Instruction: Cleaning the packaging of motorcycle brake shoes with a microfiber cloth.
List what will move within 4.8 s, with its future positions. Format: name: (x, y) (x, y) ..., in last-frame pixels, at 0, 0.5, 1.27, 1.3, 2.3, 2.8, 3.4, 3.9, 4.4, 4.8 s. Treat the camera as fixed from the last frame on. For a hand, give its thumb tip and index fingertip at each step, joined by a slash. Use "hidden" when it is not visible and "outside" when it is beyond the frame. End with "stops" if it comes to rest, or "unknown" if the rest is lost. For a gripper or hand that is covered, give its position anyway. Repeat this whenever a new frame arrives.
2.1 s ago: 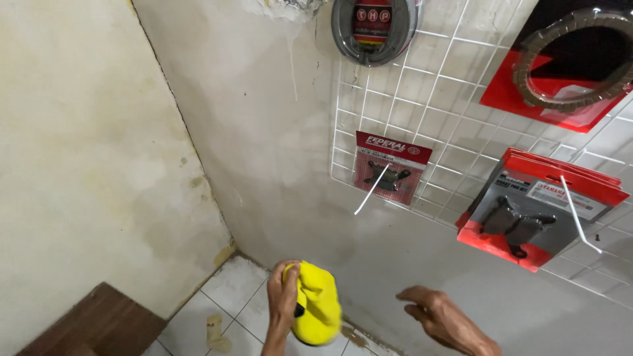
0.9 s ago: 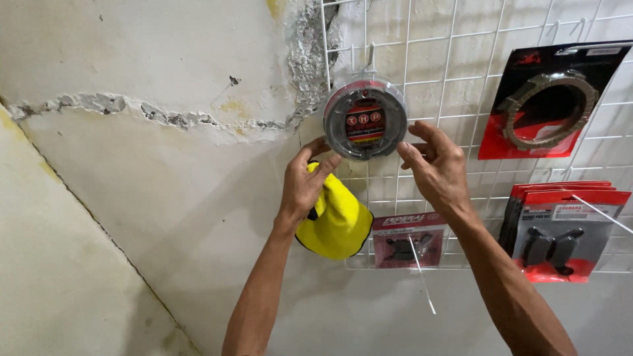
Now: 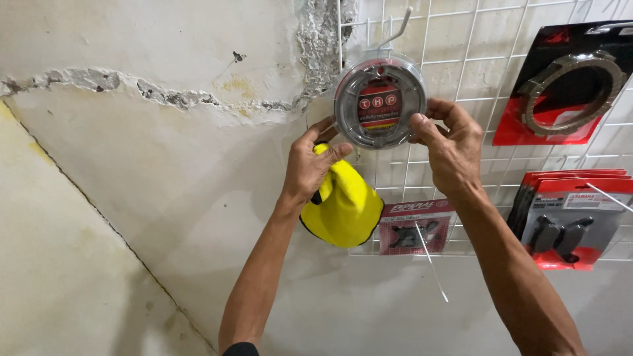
round clear brake shoe package: (380, 103) (375, 100) (384, 104) (383, 104) (384, 121) (381, 123) (391, 122) (429, 171) (452, 249) (493, 291)
yellow and gray microfiber cloth: (342, 203) (339, 198) (337, 196) (337, 196) (324, 195) (306, 151) (315, 140) (327, 156) (342, 180) (386, 309)
left hand: (354, 145)/(337, 117) (342, 146)/(342, 144) (336, 148)/(333, 155) (334, 149)/(329, 157) (323, 143)/(318, 118) (364, 76)/(356, 40) (364, 64)/(360, 41) (365, 85)/(362, 69) (348, 125)/(341, 114) (371, 257)/(368, 234)
right hand: (416, 114)/(423, 101) (419, 113)/(421, 103) (435, 120)/(436, 105) (434, 123)/(434, 107) (438, 138)/(435, 117) (433, 142)/(432, 120) (449, 139)/(448, 115) (492, 192)/(486, 162) (521, 269)/(516, 240) (582, 311)/(572, 281)

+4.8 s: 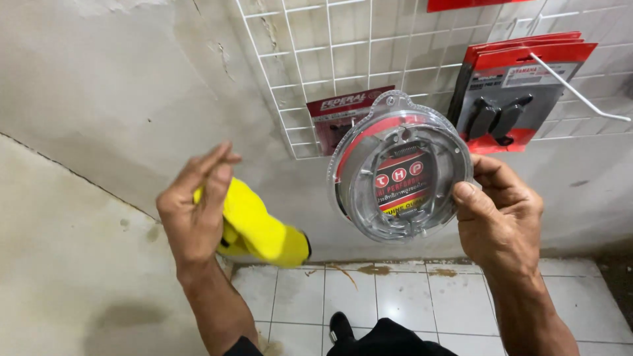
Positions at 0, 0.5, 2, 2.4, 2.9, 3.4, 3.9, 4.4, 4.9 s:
round clear brake shoe package: (400, 172) (493, 243) (484, 235) (463, 237) (462, 242) (479, 248) (480, 256) (476, 253) (475, 248)
yellow and gray microfiber cloth: (253, 225) (492, 332) (486, 324) (479, 316) (553, 303) (504, 273) (506, 277) (498, 267) (500, 263)
left hand: (230, 175)/(225, 148) (486, 328)/(474, 269) (495, 261)/(484, 249) (458, 252)/(457, 246) (458, 260)/(456, 242) (475, 274)/(473, 261) (445, 270)/(470, 257) (451, 260)/(479, 251) (450, 260)/(474, 250)
right hand: (462, 191)/(463, 159) (560, 261)/(554, 232) (486, 323)/(475, 320) (504, 329)/(494, 333) (572, 352)/outside (481, 307)/(473, 288) (482, 319)/(478, 304) (481, 295)/(472, 272) (487, 297)/(475, 285)

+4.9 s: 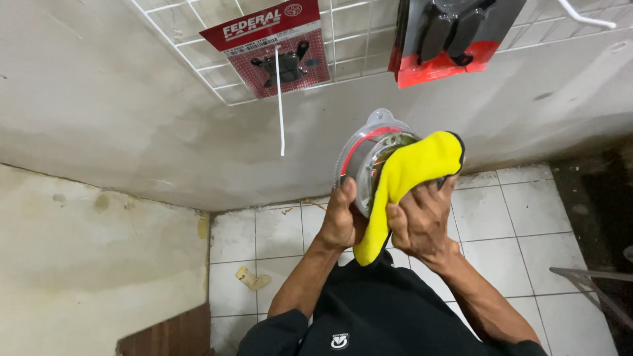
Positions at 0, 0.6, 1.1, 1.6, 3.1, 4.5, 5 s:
yellow and gray microfiber cloth: (408, 178) (405, 189) (406, 178) (399, 189) (382, 189) (389, 186) (389, 189)
left hand: (352, 180)/(379, 167) (354, 187)/(376, 174) (353, 187)/(379, 171) (352, 185)/(371, 176) (343, 186)/(351, 176) (350, 181)/(361, 180) (342, 185)/(363, 172)
right hand: (389, 213)/(385, 202) (383, 224)/(385, 218) (387, 217)/(385, 207) (379, 232)/(375, 210) (367, 229)/(360, 201) (373, 215)/(365, 181) (375, 229)/(362, 195)

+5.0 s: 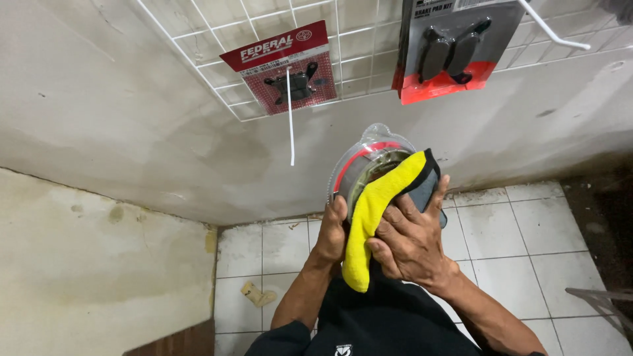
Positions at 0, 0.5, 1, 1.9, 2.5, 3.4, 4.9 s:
round clear brake shoe package: (374, 182) (373, 182) (372, 183) (374, 190) (374, 189) (373, 188) (385, 189)
yellow and gray microfiber cloth: (388, 201) (389, 207) (388, 207) (389, 203) (390, 204) (389, 204) (382, 215)
left hand: (343, 197)/(363, 185) (337, 195)/(366, 177) (340, 200)/(370, 181) (356, 205)/(372, 185) (348, 210)/(366, 186) (353, 201)/(372, 181) (342, 199)/(364, 220)
right hand: (375, 239)/(361, 206) (379, 242)/(372, 204) (377, 243)/(372, 201) (375, 246)/(371, 202) (378, 241)/(373, 198) (380, 244)/(374, 198) (362, 250)/(352, 230)

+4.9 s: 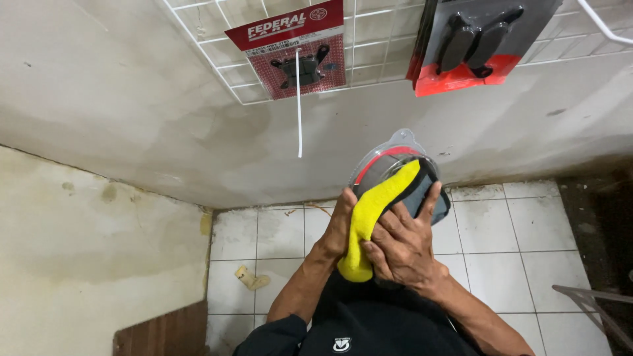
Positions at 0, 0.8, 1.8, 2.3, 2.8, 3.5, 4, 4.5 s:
round clear brake shoe package: (392, 180) hidden (385, 197) (376, 194) (373, 200) (376, 208) (379, 205) (374, 209)
yellow and gray microfiber cloth: (389, 208) (378, 213) (403, 226) (410, 218) (411, 221) stops
left hand: (346, 188)/(368, 210) (359, 203)/(374, 221) (367, 230)/(391, 172) (335, 225)/(373, 194) (320, 207)/(379, 179) (336, 206)/(378, 211) (343, 201)/(379, 215) (339, 196)/(377, 209)
right hand: (366, 242)/(356, 220) (370, 219)/(369, 201) (413, 174)/(399, 164) (415, 177)/(411, 168) (419, 182)/(420, 174) (416, 187)/(415, 181) (418, 177)/(413, 176) (404, 186)/(405, 180)

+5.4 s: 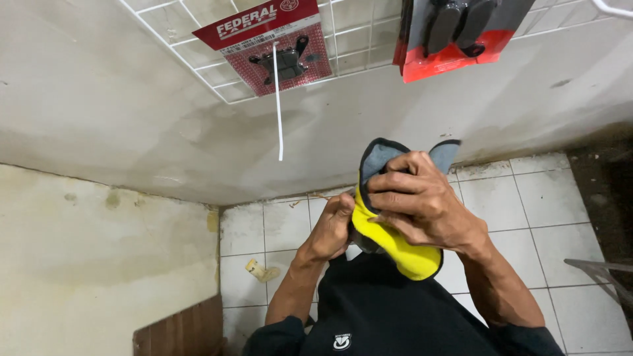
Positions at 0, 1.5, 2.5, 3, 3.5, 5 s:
round clear brake shoe package: (370, 225) (384, 215) (383, 214) (374, 219) (370, 213) (369, 179)
yellow and gray microfiber cloth: (394, 213) (443, 223) (448, 192) (393, 199) (400, 195) (384, 208)
left hand: (346, 189)/(363, 220) (348, 186)/(363, 225) (345, 193)/(370, 207) (351, 189)/(366, 220) (341, 190)/(356, 216) (320, 174)/(365, 177)
right hand: (372, 211)/(370, 202) (405, 155)/(415, 184) (461, 155)/(457, 160) (379, 200)/(376, 185) (379, 192)/(378, 176) (374, 238)/(370, 193)

